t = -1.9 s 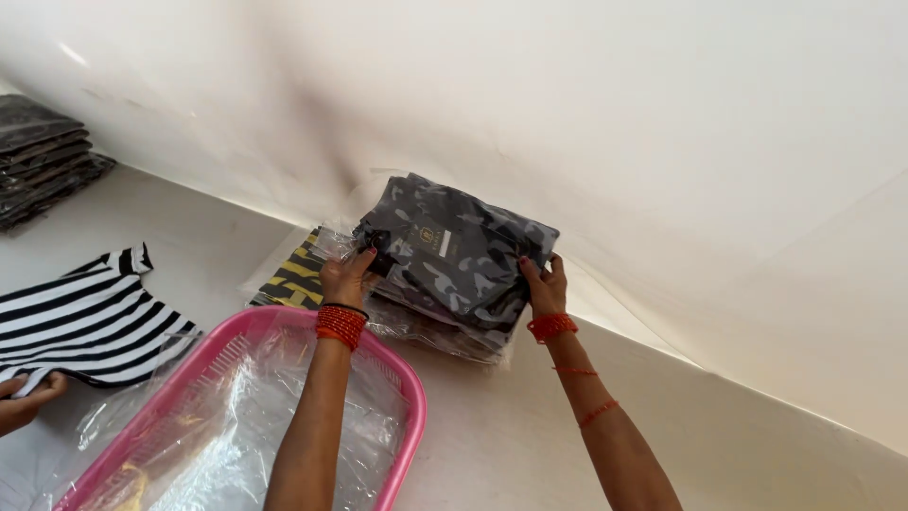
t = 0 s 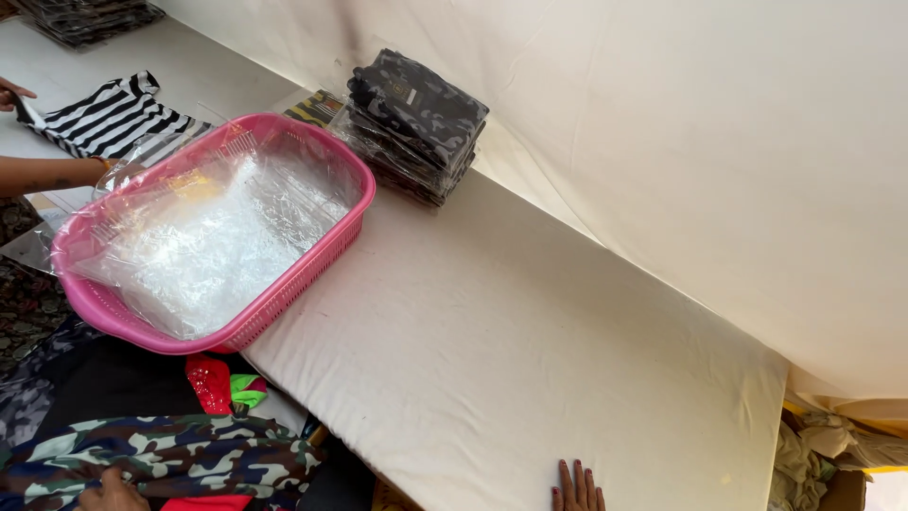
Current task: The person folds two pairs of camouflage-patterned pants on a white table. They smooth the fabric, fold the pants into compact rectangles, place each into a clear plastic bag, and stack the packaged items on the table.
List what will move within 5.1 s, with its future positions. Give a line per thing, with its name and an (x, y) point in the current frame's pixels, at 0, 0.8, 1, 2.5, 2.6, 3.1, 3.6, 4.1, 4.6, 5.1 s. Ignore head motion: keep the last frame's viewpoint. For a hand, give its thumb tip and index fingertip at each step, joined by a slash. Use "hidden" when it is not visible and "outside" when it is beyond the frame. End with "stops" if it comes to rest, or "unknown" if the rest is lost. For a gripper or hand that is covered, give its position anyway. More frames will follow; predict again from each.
green, brown and navy camouflage pants: (163, 457) outside outside (467, 433) (502, 417) (634, 417) (559, 480) (547, 474) (451, 398) (478, 398)
right hand: (554, 483)/(562, 461) outside/(580, 497) outside/(558, 483) (507, 428)/(499, 401) (556, 400)/(546, 380) (768, 436)/(742, 405) outside outside (517, 426)/(516, 411) (471, 414)/(445, 378)

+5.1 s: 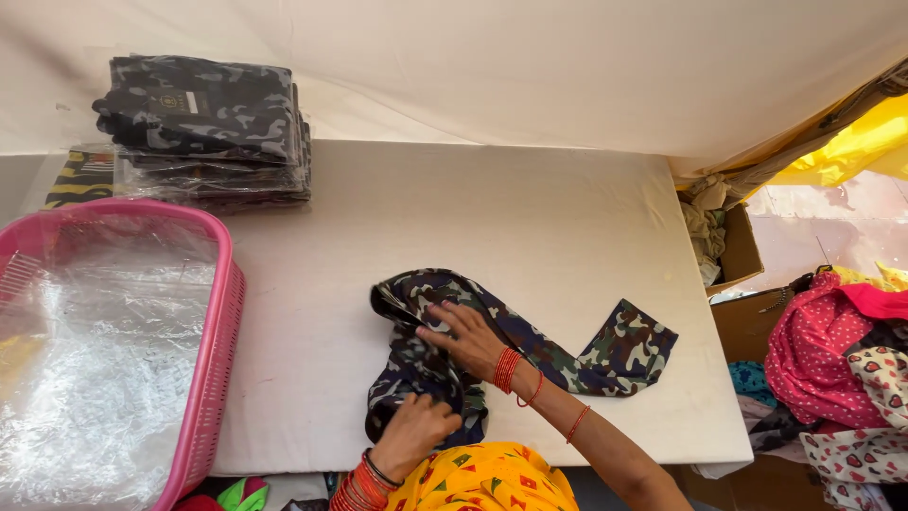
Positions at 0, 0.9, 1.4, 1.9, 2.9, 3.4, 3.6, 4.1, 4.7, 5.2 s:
green, brown and navy camouflage pants: (461, 334) (526, 336) (538, 346) (554, 360) (548, 224) (405, 163) (478, 273) (498, 321) (494, 320) (483, 322)
left hand: (436, 423)/(445, 420) (452, 335)/(457, 326) (553, 363)/(555, 327) (597, 300)/(580, 276) (750, 38)/outside unknown
right hand: (460, 346)/(421, 332) (603, 280)/(611, 273) (555, 344)/(554, 328) (553, 340)/(603, 321) (481, 421)/(473, 378) (667, 273)/(669, 258) (672, 298)/(664, 285) (673, 348)/(674, 323) (657, 306)/(688, 285) (657, 296)/(657, 282)

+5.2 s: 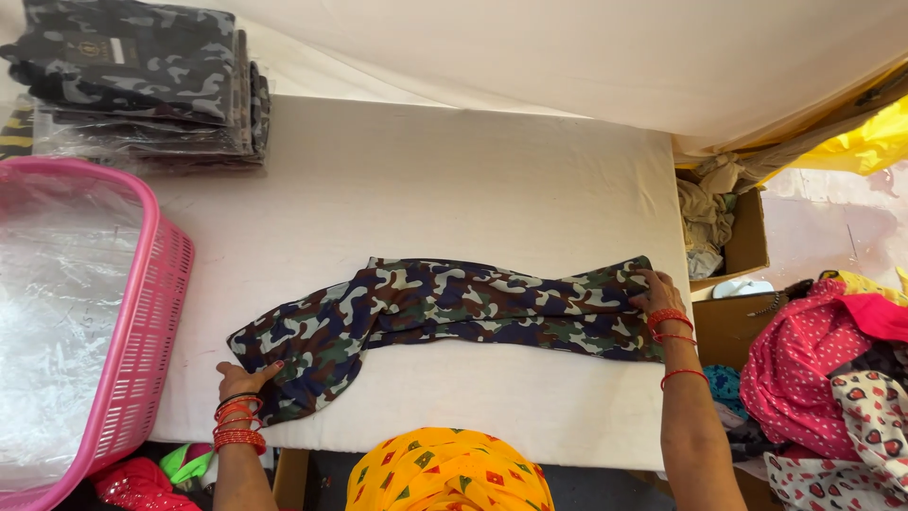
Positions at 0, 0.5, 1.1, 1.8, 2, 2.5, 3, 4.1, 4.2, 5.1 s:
green, brown and navy camouflage pants: (440, 302) (437, 303) (429, 267) (410, 262) (407, 262) (402, 277) (395, 292) (387, 294) (390, 292) (383, 289)
left hand: (282, 366)/(229, 371) (233, 351)/(198, 332) (213, 252)/(191, 240) (269, 347)/(227, 363) (267, 346)/(231, 353) (229, 365)/(218, 354) (236, 403)/(207, 386) (342, 322)/(317, 302) (351, 327)/(326, 303) (395, 339)/(376, 310)
right hand: (634, 293)/(636, 277) (659, 266)/(660, 264) (690, 178)/(685, 174) (651, 341)/(686, 359) (658, 327)/(686, 334) (680, 351)/(680, 337) (674, 350)/(691, 339) (651, 307)/(678, 289) (653, 305)/(680, 286) (436, 364)/(447, 326)

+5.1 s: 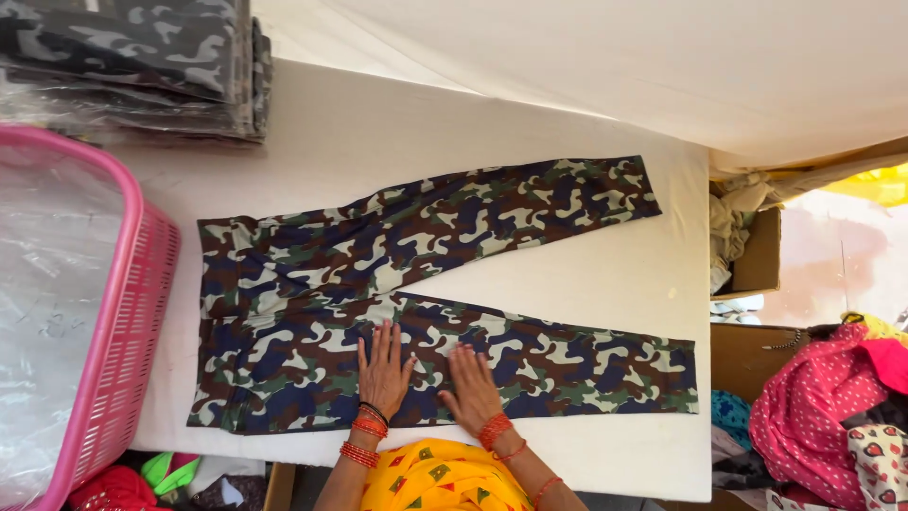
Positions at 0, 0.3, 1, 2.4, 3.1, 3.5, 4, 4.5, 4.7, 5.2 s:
green, brown and navy camouflage pants: (397, 301) (397, 301) (391, 295) (431, 345) (442, 366) (439, 367) (431, 368) (431, 369) (435, 364) (442, 363)
left hand: (407, 355)/(389, 324) (295, 342)/(274, 318) (250, 238)/(257, 203) (217, 393)/(222, 376) (195, 388)/(187, 414) (198, 400)/(172, 405) (214, 415)/(165, 414) (347, 310)/(367, 298) (365, 305)/(375, 299) (364, 294)/(369, 289)
right hand: (449, 385)/(463, 347) (580, 351)/(603, 324) (607, 221)/(601, 182) (710, 349)/(704, 342) (684, 371)/(692, 371) (690, 395)/(706, 394) (687, 391)/(697, 390) (667, 333)/(683, 342) (669, 338)/(679, 339) (675, 338)/(694, 342)

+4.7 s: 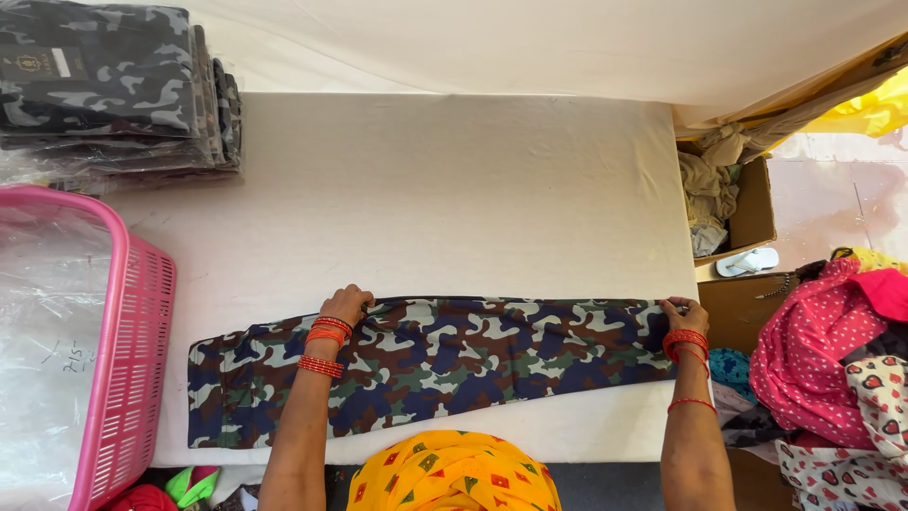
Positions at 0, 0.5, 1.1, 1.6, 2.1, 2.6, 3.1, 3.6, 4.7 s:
green, brown and navy camouflage pants: (433, 355) (438, 351) (443, 347) (458, 335) (458, 335) (458, 335) (458, 335) (458, 335) (447, 348)
left hand: (361, 309)/(370, 302) (359, 298)/(364, 293) (368, 299)/(358, 293) (406, 342)/(383, 314) (374, 351)/(365, 327) (397, 292)/(393, 267) (407, 296)/(402, 263) (406, 381)/(388, 346) (372, 295)/(381, 285)
right hand: (663, 301)/(674, 301) (669, 300)/(688, 301) (672, 305)/(686, 309) (611, 318)/(641, 297) (621, 314)/(659, 300) (632, 310)/(666, 294) (640, 310)/(680, 298) (566, 330)/(585, 299) (411, 354)/(412, 315)

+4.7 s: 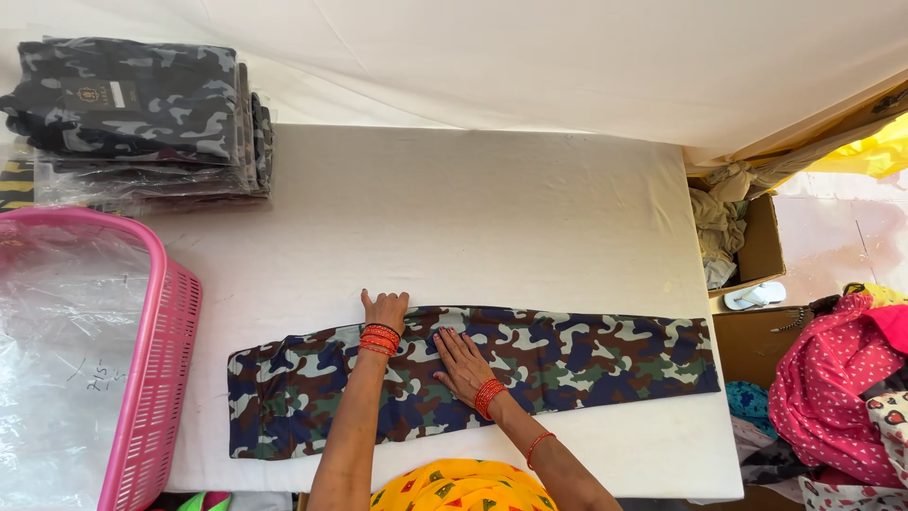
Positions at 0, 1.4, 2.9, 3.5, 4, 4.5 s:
green, brown and navy camouflage pants: (468, 369) (471, 373) (443, 381) (382, 379) (380, 375) (376, 374)
left hand: (394, 315)/(402, 305) (444, 352)/(433, 316) (445, 356)/(455, 348) (412, 360)/(397, 346) (386, 359)/(373, 334) (361, 378)/(349, 343)
right hand: (433, 374)/(435, 335) (557, 325)/(570, 294) (608, 338)/(620, 334) (438, 459)/(436, 447) (474, 432)/(475, 425) (494, 380)/(508, 341)

